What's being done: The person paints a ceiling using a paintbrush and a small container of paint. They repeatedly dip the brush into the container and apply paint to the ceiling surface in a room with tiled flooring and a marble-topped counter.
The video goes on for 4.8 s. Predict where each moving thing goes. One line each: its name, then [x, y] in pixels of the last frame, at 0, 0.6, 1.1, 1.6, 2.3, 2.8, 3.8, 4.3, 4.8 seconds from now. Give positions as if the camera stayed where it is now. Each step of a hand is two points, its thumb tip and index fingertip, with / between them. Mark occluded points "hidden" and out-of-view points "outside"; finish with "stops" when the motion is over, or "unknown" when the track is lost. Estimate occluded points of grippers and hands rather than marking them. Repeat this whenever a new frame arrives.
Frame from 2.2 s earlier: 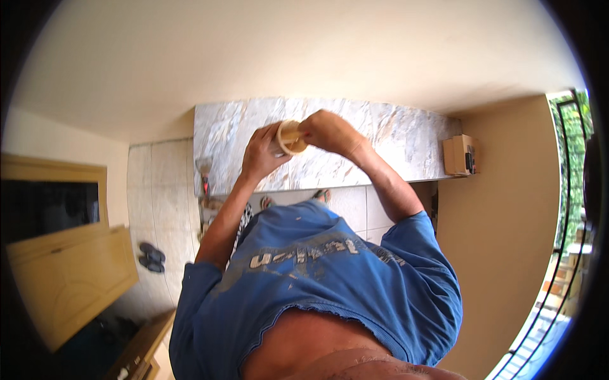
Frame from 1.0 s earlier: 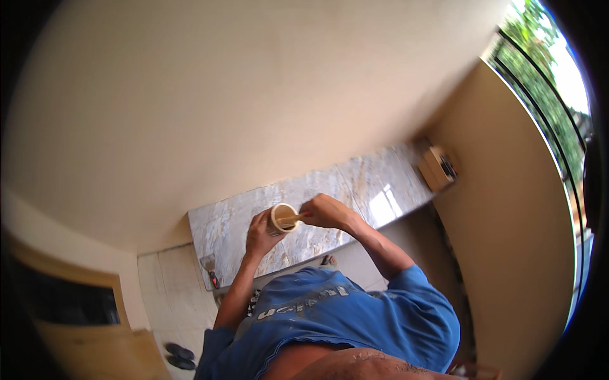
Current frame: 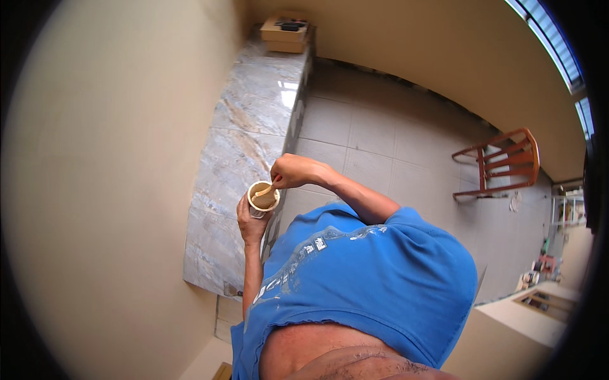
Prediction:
small paint container: [263, 199] [386, 138] [433, 147] [460, 174] [520, 215] [529, 228] [553, 220] [559, 212] [564, 209]
wooden-handled paintbrush: [267, 192] [408, 128] [452, 146] [471, 176] [526, 220] [531, 233] [555, 224] [560, 214] [564, 212]
left hand: [273, 209]/[249, 191] [390, 151]/[383, 126] [428, 158]/[435, 135] [452, 182]/[464, 163] [515, 219]/[523, 210] [526, 228]/[531, 225] [552, 221]/[555, 217] [557, 212]/[560, 209] [563, 210]/[565, 207]
right hand: [275, 186]/[276, 181] [415, 130]/[413, 129] [459, 151]/[456, 152] [475, 180]/[473, 181] [528, 223]/[525, 224] [533, 235]/[531, 237] [556, 225]/[554, 226] [561, 216]/[560, 216] [565, 213]/[564, 214]

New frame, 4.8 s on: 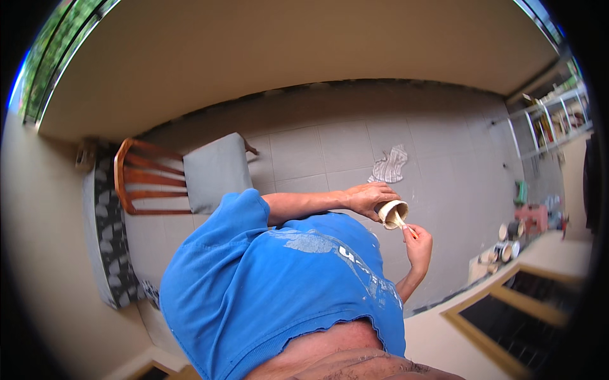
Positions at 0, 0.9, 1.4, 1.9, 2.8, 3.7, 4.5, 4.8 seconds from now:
small paint container: [393, 214] [479, 192] [487, 205] [488, 196] [495, 196] [494, 196] [486, 194] [485, 194]
wooden-handled paintbrush: [400, 221] [484, 193] [491, 206] [495, 197] [499, 199] [498, 199] [494, 196] [493, 195]
left hand: [379, 221]/[400, 201] [475, 202]/[480, 182] [482, 215]/[490, 196] [483, 206]/[490, 187] [490, 205]/[497, 188] [489, 206]/[496, 187] [482, 204]/[488, 186] [482, 204]/[486, 185]
right hand: [405, 226]/[405, 228] [488, 194]/[486, 193] [496, 208]/[493, 207] [498, 200]/[495, 198] [503, 201]/[499, 199] [502, 201]/[499, 200] [497, 198]/[495, 196] [498, 197]/[495, 196]

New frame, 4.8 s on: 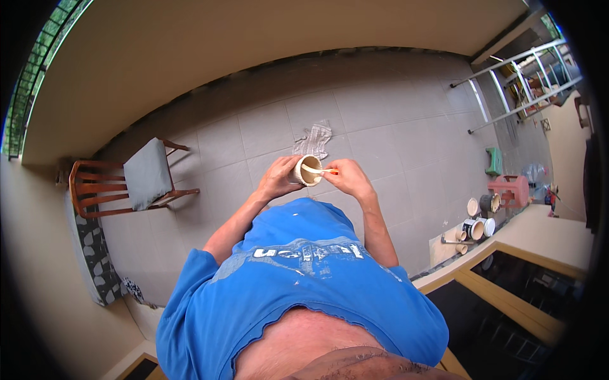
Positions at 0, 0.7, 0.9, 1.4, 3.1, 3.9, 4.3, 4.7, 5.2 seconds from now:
small paint container: [306, 170] [232, 157] [206, 160] [155, 174] [86, 207] [79, 249] [76, 248] [64, 243] [59, 254]
wooden-handled paintbrush: [317, 172] [235, 155] [209, 159] [151, 172] [78, 203] [72, 247] [69, 246] [58, 242] [55, 253]
left hand: [304, 185]/[304, 157] [233, 171]/[223, 144] [209, 175]/[198, 150] [160, 185]/[148, 166] [90, 209]/[82, 208] [82, 250]/[77, 250] [78, 249]/[74, 249] [66, 245]/[62, 244] [61, 254]/[58, 255]
right hand: [324, 174]/[328, 172] [241, 157]/[248, 155] [212, 159]/[220, 156] [152, 172]/[160, 168] [77, 201]/[79, 199] [71, 245]/[73, 243] [68, 243]/[70, 242] [57, 240]/[59, 238] [53, 250]/[54, 249]

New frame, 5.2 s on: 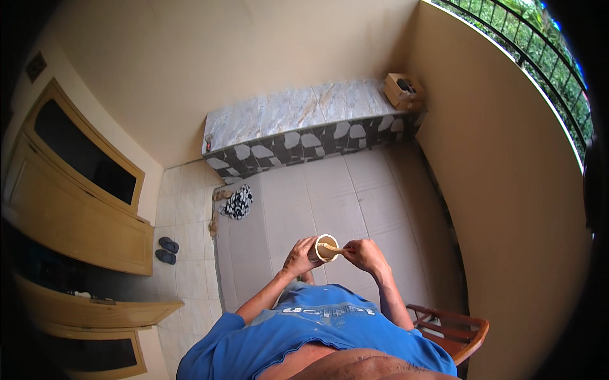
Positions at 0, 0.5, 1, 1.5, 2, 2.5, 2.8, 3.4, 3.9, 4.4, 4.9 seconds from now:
small paint container: [324, 249] [271, 158] [283, 99] [298, 80] [300, 59] [293, 49] [294, 50] [298, 54] [301, 55] [297, 54] [279, 52]
wooden-handled paintbrush: [334, 250] [277, 151] [289, 88] [305, 69] [304, 49] [297, 41] [298, 41] [303, 44] [308, 47] [306, 49] [288, 45]
left hand: [324, 261]/[318, 237] [274, 171]/[268, 151] [284, 109]/[279, 93] [299, 86]/[297, 74] [299, 65]/[299, 55] [294, 54]/[292, 46] [296, 54]/[292, 47] [301, 58]/[294, 52] [304, 59]/[298, 52] [301, 58]/[293, 52] [284, 55]/[273, 51]
right hand: [345, 252]/[346, 249] [285, 153]/[289, 154] [294, 88]/[296, 90] [310, 70]/[312, 72] [308, 49]/[311, 51] [303, 40]/[305, 41] [305, 39]/[307, 40] [312, 41]/[314, 43] [318, 43]/[320, 45] [317, 46]/[319, 48] [299, 42]/[300, 46]

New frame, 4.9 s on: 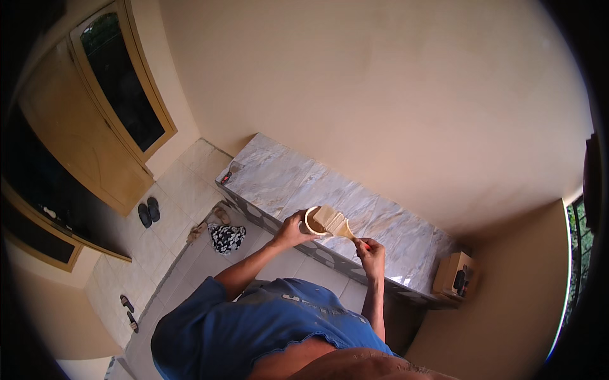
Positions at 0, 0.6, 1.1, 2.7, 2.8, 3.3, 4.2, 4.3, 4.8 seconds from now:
small paint container: [316, 221] [230, 123] [219, 49] [193, 104] [191, 106] [191, 103] [194, 103] [190, 107] [188, 108]
wooden-handled paintbrush: [338, 225] [245, 118] [249, 20] outside outside outside [274, 5] outside [270, 14]
left hand: [317, 236]/[312, 209] [232, 137]/[228, 119] [222, 53]/[222, 47] [196, 104]/[194, 100] [193, 109]/[192, 104] [194, 105]/[191, 103] [196, 106]/[194, 103] [192, 109]/[190, 107] [191, 110]/[188, 108]
right hand: [355, 238]/[353, 242] [255, 140]/[253, 145] [256, 32]/[255, 35] outside outside outside [275, 19]/[277, 8] [273, 13]/[273, 2] outside

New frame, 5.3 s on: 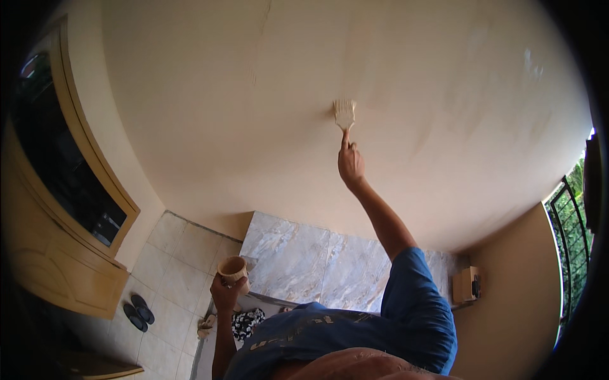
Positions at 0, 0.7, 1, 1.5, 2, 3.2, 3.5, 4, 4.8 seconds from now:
small paint container: [233, 273] [228, 275] [238, 270] [238, 270] [236, 281] [226, 275] [223, 285] [215, 290] [223, 275]
wooden-handled paintbrush: [344, 117] [395, 17] [381, 57] [359, 113] [330, 133] hidden hidden [323, 126] [349, 23]
left hand: [245, 279]/[229, 269] [239, 281]/[224, 272] [249, 276]/[235, 267] [249, 279]/[234, 268] [246, 288]/[232, 278] [235, 279]/[222, 274] [233, 289]/[220, 283] [226, 296]/[212, 287] [231, 280]/[219, 274]
right hand: [346, 153]/[349, 130] [386, 27]/[393, 7] [393, 17]/[396, 0] [358, 144]/[363, 123] [342, 135]/[343, 135] outside [342, 27]/[346, 19] [331, 130]/[336, 129] [362, 5]/[365, 3]

